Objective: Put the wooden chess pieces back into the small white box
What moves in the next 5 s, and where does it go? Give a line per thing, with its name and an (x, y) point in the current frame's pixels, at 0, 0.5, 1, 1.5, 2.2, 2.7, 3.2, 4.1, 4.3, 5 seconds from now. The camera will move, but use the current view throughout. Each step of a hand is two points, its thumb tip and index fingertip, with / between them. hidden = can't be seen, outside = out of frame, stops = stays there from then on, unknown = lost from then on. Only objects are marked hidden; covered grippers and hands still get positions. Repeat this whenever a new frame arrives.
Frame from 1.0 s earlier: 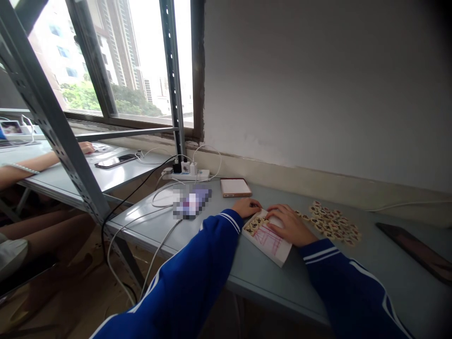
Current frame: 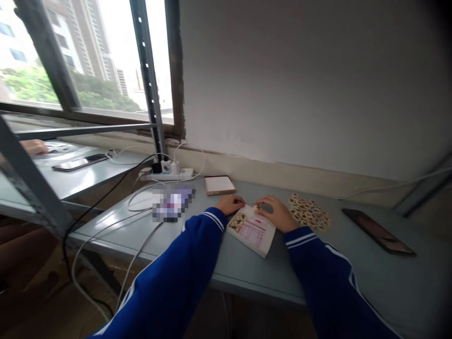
round wooden chess piece: (257, 206) (269, 208) hidden hidden hidden hidden hidden hidden hidden hidden
round wooden chess piece: hidden hidden hidden (250, 218) (271, 209) hidden hidden hidden hidden hidden
round wooden chess piece: hidden hidden hidden hidden hidden (238, 223) (254, 206) hidden hidden hidden
round wooden chess piece: hidden hidden hidden hidden hidden hidden hidden (235, 226) (244, 213) (273, 209)
right hand: (258, 211)/(256, 206) (270, 209)/(268, 207) (259, 213)/(254, 208) (250, 221)/(242, 215) (272, 209)/(271, 208) (244, 230)/(239, 220) (256, 208)/(252, 204) (236, 234)/(230, 227) (243, 217)/(241, 209) (339, 212)/(364, 203)

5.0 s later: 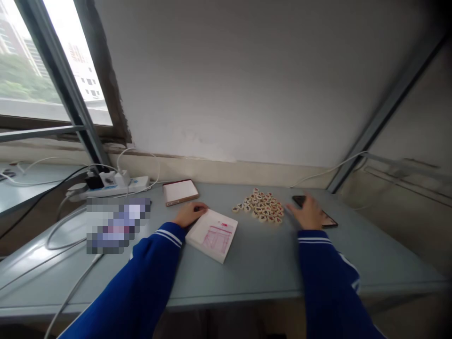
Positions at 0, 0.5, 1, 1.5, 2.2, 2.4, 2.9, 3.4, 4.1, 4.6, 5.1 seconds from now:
black smartphone: (315, 211) (313, 214) (313, 240) (314, 242) stops
right hand: (287, 203)/(303, 192) (311, 225)/(330, 215) (327, 244)/(326, 232) (328, 244)/(317, 238) (337, 242)/(324, 240) (337, 242)/(324, 241) (333, 243)/(320, 246) (333, 243)/(319, 242) (334, 242)/(322, 237) (334, 241)/(324, 238) (337, 240)/(327, 237)

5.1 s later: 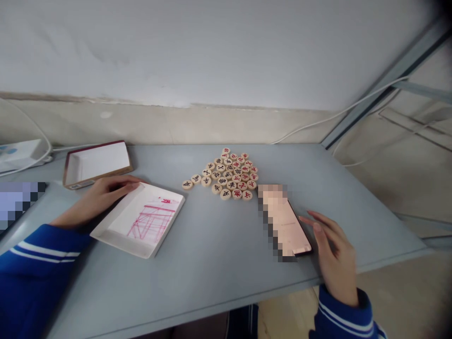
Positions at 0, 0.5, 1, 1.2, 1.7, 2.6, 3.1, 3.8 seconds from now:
right hand: (316, 226)/(303, 218) (317, 227)/(304, 220) (317, 228)/(304, 221) (315, 228)/(303, 220) (315, 228)/(302, 220) (310, 229)/(299, 222) (308, 230)/(297, 220) (306, 231)/(295, 221)

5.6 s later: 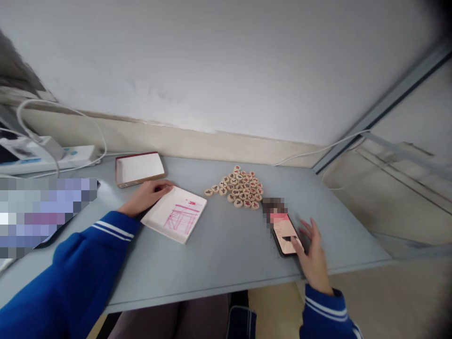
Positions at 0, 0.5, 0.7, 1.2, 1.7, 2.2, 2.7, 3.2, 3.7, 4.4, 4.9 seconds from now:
small white box tray: (174, 214) (179, 203) (180, 201) (183, 200) (180, 193) (179, 192) (179, 193) (180, 193) (186, 204) stops
folded pink-printed chessboard sheet: (182, 216) (182, 216) (182, 216) (184, 202) (197, 202) (198, 223) (201, 229) (196, 230) (164, 203) (150, 213) (137, 219)
black smartphone: (284, 229) (290, 214) (290, 200) (293, 202) stops
left hand: (173, 187)/(174, 188) (164, 183)/(169, 182) (165, 182)/(170, 180) (168, 183)/(173, 179) (164, 178)/(168, 176) (163, 176)/(165, 173) (159, 173)/(163, 171) (164, 179)/(169, 175) (177, 180)/(182, 179) (184, 193)/(186, 186) (176, 184)/(181, 179)
right hand: (291, 238)/(311, 219) (284, 222)/(310, 208) (287, 198)/(307, 187) (184, 202)/(179, 190) (193, 192)/(197, 197) (200, 224)/(198, 212) (206, 214)/(205, 199) (210, 216)/(212, 211) (192, 190)/(193, 187) (195, 197)/(187, 191) (218, 185)/(216, 185)

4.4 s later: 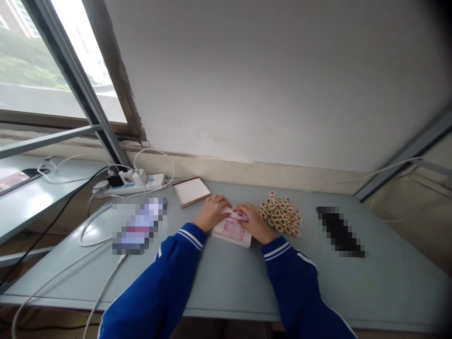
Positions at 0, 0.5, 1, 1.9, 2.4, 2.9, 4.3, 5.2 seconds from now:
small white box tray: (232, 227) (234, 225) (233, 224) (236, 235) stops
folded pink-printed chessboard sheet: (234, 227) (241, 236) stops
round wooden chess piece: hidden (257, 219) (257, 219) (236, 217) (229, 217) stops
round wooden chess piece: hidden hidden hidden hidden hidden (256, 210) (237, 217) (237, 217)
round wooden chess piece: hidden hidden hidden hidden hidden hidden (265, 211) (241, 218)
left hand: (231, 214)/(232, 208) (223, 206)/(227, 202) (221, 205)/(223, 205) (229, 209)/(229, 211) (233, 219)/(232, 212) (233, 219)/(232, 213) (237, 220)/(236, 213) (237, 220)/(236, 213)
right hand: (240, 219)/(233, 212) (259, 209)/(256, 209) (258, 225)/(253, 212) (238, 220)/(237, 213) (255, 209)/(250, 206) (256, 211)/(257, 209) (265, 212)/(266, 209) (263, 218)/(253, 213)

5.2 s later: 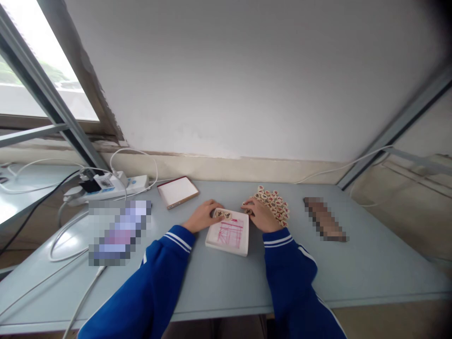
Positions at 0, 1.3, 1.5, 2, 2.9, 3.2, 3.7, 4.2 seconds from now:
round wooden chess piece: (245, 208) (238, 218) (237, 219) stops
round wooden chess piece: hidden hidden hidden hidden (249, 205) (248, 205) (241, 217) (240, 216)
right hand: (251, 213)/(242, 209) (236, 225)/(236, 218) (235, 224)/(234, 217) (236, 219)/(233, 213) (249, 209)/(250, 205) (249, 206)/(249, 205) (240, 221)/(239, 215) (242, 220)/(239, 218)

